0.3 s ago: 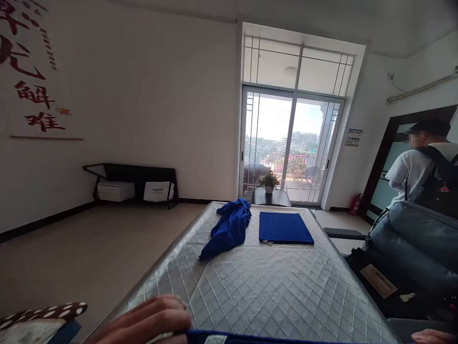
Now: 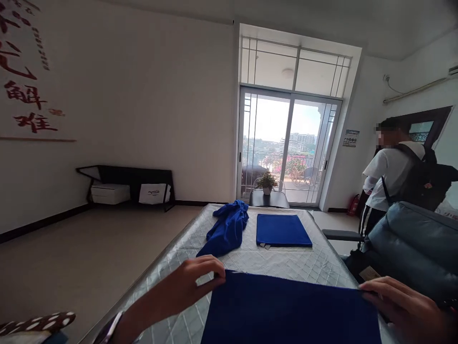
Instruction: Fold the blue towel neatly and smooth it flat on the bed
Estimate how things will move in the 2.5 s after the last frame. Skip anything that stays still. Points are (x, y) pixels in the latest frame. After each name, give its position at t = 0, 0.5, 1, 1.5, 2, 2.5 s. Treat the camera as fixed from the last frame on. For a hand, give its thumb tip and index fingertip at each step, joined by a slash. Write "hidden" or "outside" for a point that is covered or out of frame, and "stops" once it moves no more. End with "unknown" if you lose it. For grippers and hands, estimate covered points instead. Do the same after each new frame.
small folded blue towel: (292, 313) (285, 202) (282, 227) stops
left hand: (222, 279)/(225, 278) (259, 187)/(260, 187) (261, 240)/(264, 241) (260, 243)/(262, 243) (268, 249)/(272, 240) (263, 243)/(263, 238)

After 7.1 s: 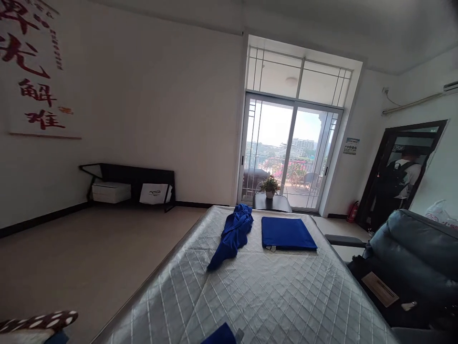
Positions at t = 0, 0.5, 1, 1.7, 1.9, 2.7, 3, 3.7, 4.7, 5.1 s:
large blue towel: hidden hidden (269, 311) (259, 299) (259, 297) (256, 302) (254, 309) (261, 308) (256, 306) (255, 311)

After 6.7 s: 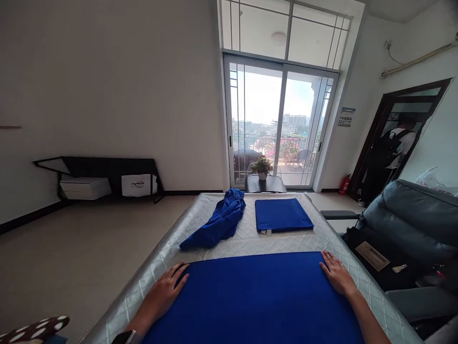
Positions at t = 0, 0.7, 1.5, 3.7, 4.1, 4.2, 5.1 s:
right hand: (321, 266)/(321, 254) (199, 301)/(210, 274) (316, 266)/(317, 253) (338, 307)/(340, 287) (336, 307)/(337, 284) (318, 309)/(319, 285) (231, 279)/(239, 260)

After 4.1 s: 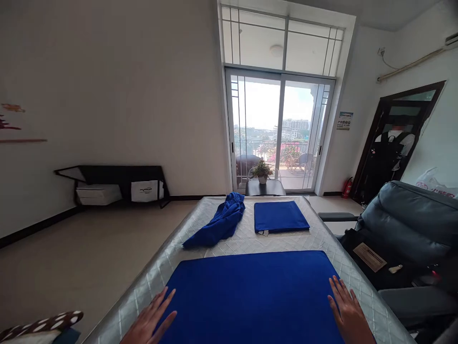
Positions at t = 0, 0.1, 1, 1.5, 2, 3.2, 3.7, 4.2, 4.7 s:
large blue towel: (250, 296) (256, 298) (260, 291) (256, 287) (257, 280) (259, 290) (256, 291) (254, 291) (261, 295)
left hand: (173, 311)/(178, 285) (186, 289)/(189, 270) (192, 271)/(193, 261) unknown
right hand: (325, 301)/(327, 280) (308, 302)/(310, 281) (227, 274)/(236, 258) (317, 259)/(319, 250) (316, 260)/(319, 251) (243, 271)/(247, 256) (316, 261)/(314, 252) (314, 260)/(313, 250) (218, 286)/(218, 269)

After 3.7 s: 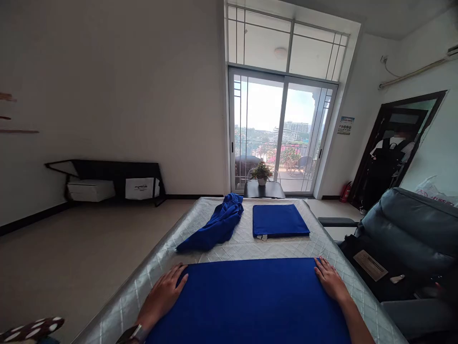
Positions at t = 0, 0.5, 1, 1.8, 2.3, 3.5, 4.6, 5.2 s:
large blue towel: (252, 300) (251, 301) (258, 305) (255, 304) (253, 305) (255, 307) stops
right hand: (316, 270)/(314, 259) (314, 268)/(313, 257) (213, 296)/(214, 277) (301, 273)/(301, 263) (317, 273)/(316, 261) (295, 270)/(295, 258) (222, 300)/(227, 278) (296, 276)/(299, 263)

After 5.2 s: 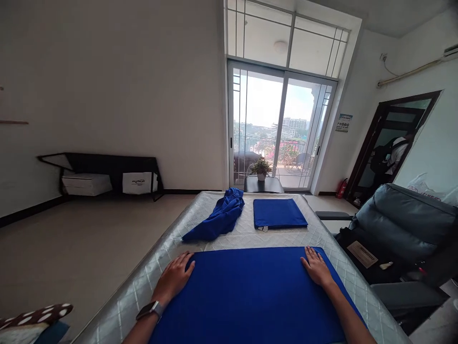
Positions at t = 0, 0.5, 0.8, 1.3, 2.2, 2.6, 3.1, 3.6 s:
right hand: (296, 262)/(298, 251) (312, 261)/(313, 253) (277, 269)/(280, 254) (206, 309)/(217, 278) (317, 286)/(320, 269) (258, 336)/(257, 299) (348, 306)/(345, 289) (319, 248)/(323, 249)

